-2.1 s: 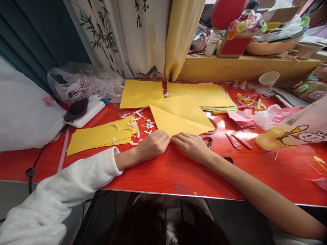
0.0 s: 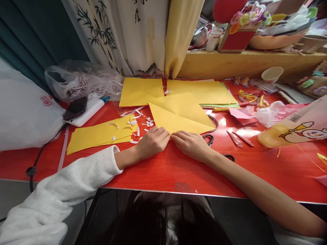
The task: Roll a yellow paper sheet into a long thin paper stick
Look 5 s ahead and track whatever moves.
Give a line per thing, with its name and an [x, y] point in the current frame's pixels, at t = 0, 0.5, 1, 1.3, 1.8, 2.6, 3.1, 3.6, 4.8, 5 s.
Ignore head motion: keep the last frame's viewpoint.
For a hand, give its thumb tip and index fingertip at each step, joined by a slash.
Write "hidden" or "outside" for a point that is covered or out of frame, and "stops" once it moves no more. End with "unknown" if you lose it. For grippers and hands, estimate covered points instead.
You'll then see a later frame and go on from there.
left hand: [168, 138]/[168, 137] [167, 136]/[166, 137] [167, 136]/[165, 138] [167, 137]/[164, 138] [168, 138]/[167, 137] [168, 138]/[168, 138] [169, 138]/[174, 133] [169, 137]/[169, 135] [169, 140]/[168, 139] [170, 141]/[169, 140]
right hand: [176, 140]/[171, 138] [177, 139]/[174, 139] [178, 138]/[174, 138] [178, 138]/[174, 138] [177, 139]/[173, 138] [178, 139]/[173, 138] [178, 138]/[176, 138] [177, 140]/[173, 139] [180, 136]/[177, 133] [182, 133]/[176, 129]

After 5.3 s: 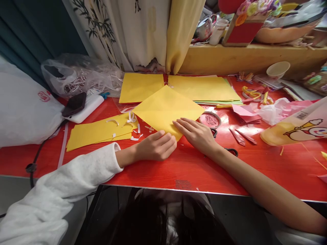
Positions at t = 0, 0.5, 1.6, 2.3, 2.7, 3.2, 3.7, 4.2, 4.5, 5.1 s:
left hand: [172, 143]/[174, 141] [169, 136]/[167, 136] [169, 135]/[167, 135] [169, 135]/[167, 136] [169, 135]/[168, 134] stops
right hand: [184, 129]/[175, 122] [176, 138]/[172, 132] [179, 136]/[176, 138] [179, 136]/[177, 138] [179, 136]/[175, 136] [180, 136]/[176, 136] stops

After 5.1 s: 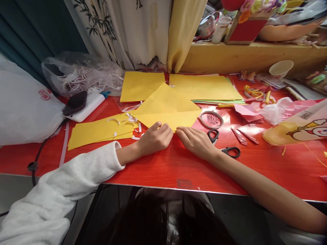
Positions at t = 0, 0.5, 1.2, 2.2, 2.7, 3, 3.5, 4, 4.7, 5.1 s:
creased square yellow paper sheet: [167, 111] [165, 111] [163, 112] [162, 113] [161, 113] [160, 114] [161, 115] [165, 113] [166, 111] [167, 110]

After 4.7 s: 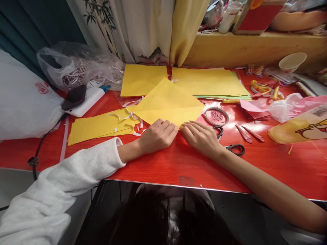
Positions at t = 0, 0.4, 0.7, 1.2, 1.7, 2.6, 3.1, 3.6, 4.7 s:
left hand: [174, 131]/[174, 127] [173, 131]/[175, 127] [174, 130]/[173, 129] [174, 131]/[173, 129] [172, 129]/[171, 128] [173, 130]/[171, 130] [174, 131]/[174, 130] [174, 132]/[173, 132] [175, 132]/[170, 135]

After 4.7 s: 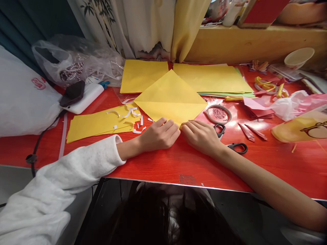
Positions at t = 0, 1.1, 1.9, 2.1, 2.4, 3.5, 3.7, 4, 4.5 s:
creased square yellow paper sheet: [172, 101] [172, 101] [171, 102] [171, 102] [170, 103] [170, 104] [169, 105] stops
left hand: [176, 130]/[171, 133] [175, 128]/[175, 126] [173, 127]/[170, 128] [173, 126]/[171, 126] [173, 127]/[170, 128] [173, 126]/[174, 125] [173, 126]/[173, 125] [175, 127]/[175, 124] [170, 123]/[167, 126]
right hand: [186, 127]/[186, 134] [185, 129]/[183, 132] stops

